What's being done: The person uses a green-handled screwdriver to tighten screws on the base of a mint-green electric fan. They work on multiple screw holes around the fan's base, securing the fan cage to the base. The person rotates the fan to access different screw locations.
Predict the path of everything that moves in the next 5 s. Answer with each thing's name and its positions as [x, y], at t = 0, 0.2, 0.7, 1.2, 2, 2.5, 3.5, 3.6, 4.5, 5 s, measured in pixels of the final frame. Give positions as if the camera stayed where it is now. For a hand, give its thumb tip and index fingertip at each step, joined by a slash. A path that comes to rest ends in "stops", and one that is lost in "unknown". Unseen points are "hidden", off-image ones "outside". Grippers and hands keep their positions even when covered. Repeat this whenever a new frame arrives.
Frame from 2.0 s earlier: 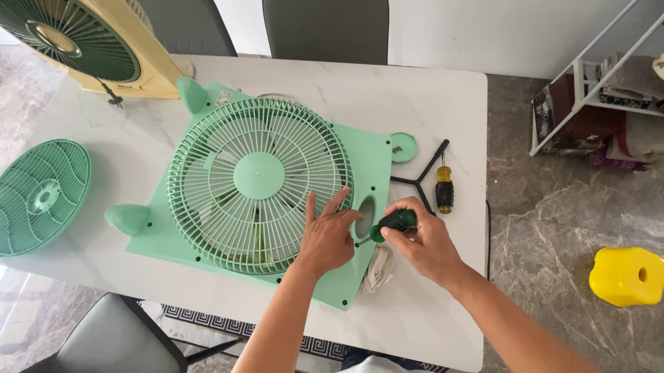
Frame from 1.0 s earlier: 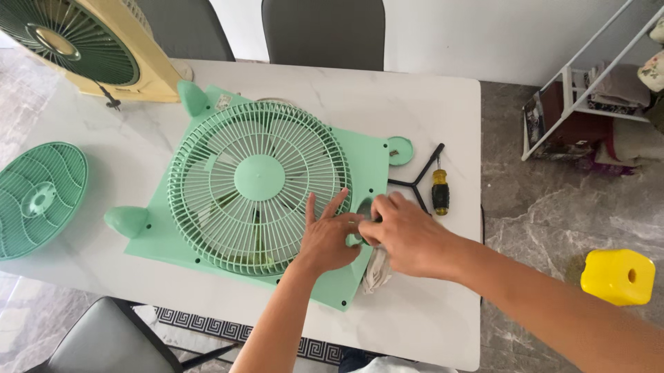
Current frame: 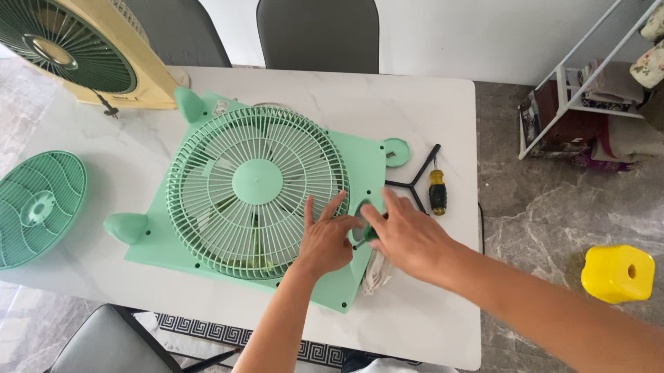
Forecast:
left hand: [338, 243]/[360, 230] [336, 243]/[358, 232] [351, 259]/[350, 244] [351, 269]/[349, 247] [351, 270]/[347, 248] [347, 268]/[345, 246] [349, 267]/[346, 244] stops
right hand: [372, 244]/[369, 212] [386, 242]/[364, 223] [377, 238]/[361, 216] [376, 242]/[359, 227] [372, 237]/[373, 218] [367, 243]/[373, 218] [381, 227]/[388, 214] stops

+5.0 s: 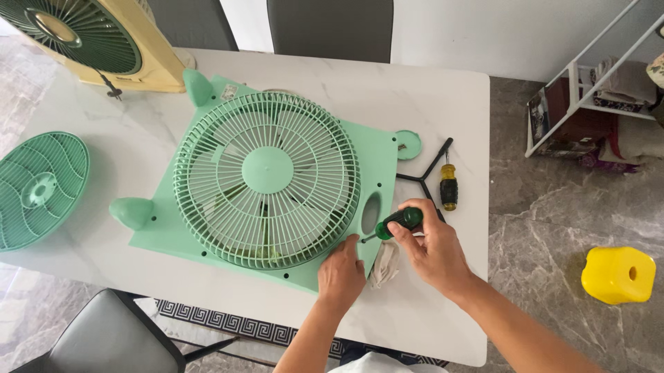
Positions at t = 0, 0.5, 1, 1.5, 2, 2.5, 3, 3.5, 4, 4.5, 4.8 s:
green-handled screwdriver: [396, 223] [396, 224] [394, 226] [393, 225] [388, 232] [389, 240] [392, 235] [388, 239] [383, 236] stops
left hand: [357, 262]/[355, 236] [356, 263]/[354, 237] [358, 262]/[355, 237] [360, 264]/[355, 238] [357, 264]/[352, 237] [358, 263]/[355, 238] [361, 267]/[357, 242] [362, 269]/[359, 240] [378, 252]/[381, 232] [360, 245]/[374, 223] [356, 239]/[377, 222]
right hand: [391, 226]/[401, 211] [391, 227]/[400, 213] [389, 230]/[399, 215] [391, 231]/[396, 210] [402, 242]/[386, 221] [408, 253]/[384, 238] [402, 248]/[394, 225] [402, 250]/[379, 240] [401, 247]/[373, 227] [395, 245]/[366, 225] [381, 237]/[382, 213]

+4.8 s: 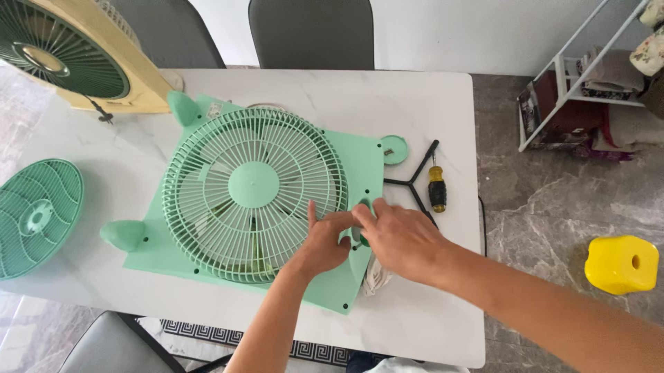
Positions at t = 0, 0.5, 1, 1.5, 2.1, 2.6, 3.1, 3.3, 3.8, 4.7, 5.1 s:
green-handled screwdriver: [366, 234] [369, 234] [381, 225] [384, 230] [387, 197] [422, 183] [415, 197] [404, 198] [383, 199] [382, 199] [380, 193]
left hand: [343, 241]/[363, 223] [333, 236]/[348, 214] [333, 238]/[346, 218] [331, 237]/[344, 220] [329, 239]/[341, 221] [326, 243]/[341, 219] [341, 234]/[342, 201] [338, 227]/[343, 199] stops
right hand: [364, 237]/[364, 214] [367, 235]/[364, 215] [367, 232]/[377, 225] [373, 233]/[381, 230] [380, 202]/[387, 196] [417, 179]/[424, 174] [408, 197]/[414, 192] [396, 202]/[404, 196] [372, 206]/[382, 198] [373, 210]/[380, 196] [376, 207]/[376, 193]

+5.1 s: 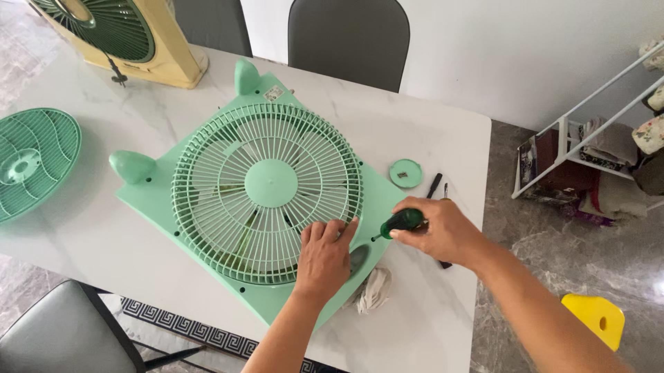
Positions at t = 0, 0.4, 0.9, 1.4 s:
green-handled screwdriver: [400, 223] [407, 225] [423, 213] [408, 220]
left hand: [342, 249]/[356, 219] [370, 258]/[376, 237] [364, 279]/[370, 257] [366, 272]/[371, 248]
right hand: [394, 237]/[396, 222] [401, 237]/[405, 217] [416, 220]/[418, 207] [402, 229]/[408, 208]

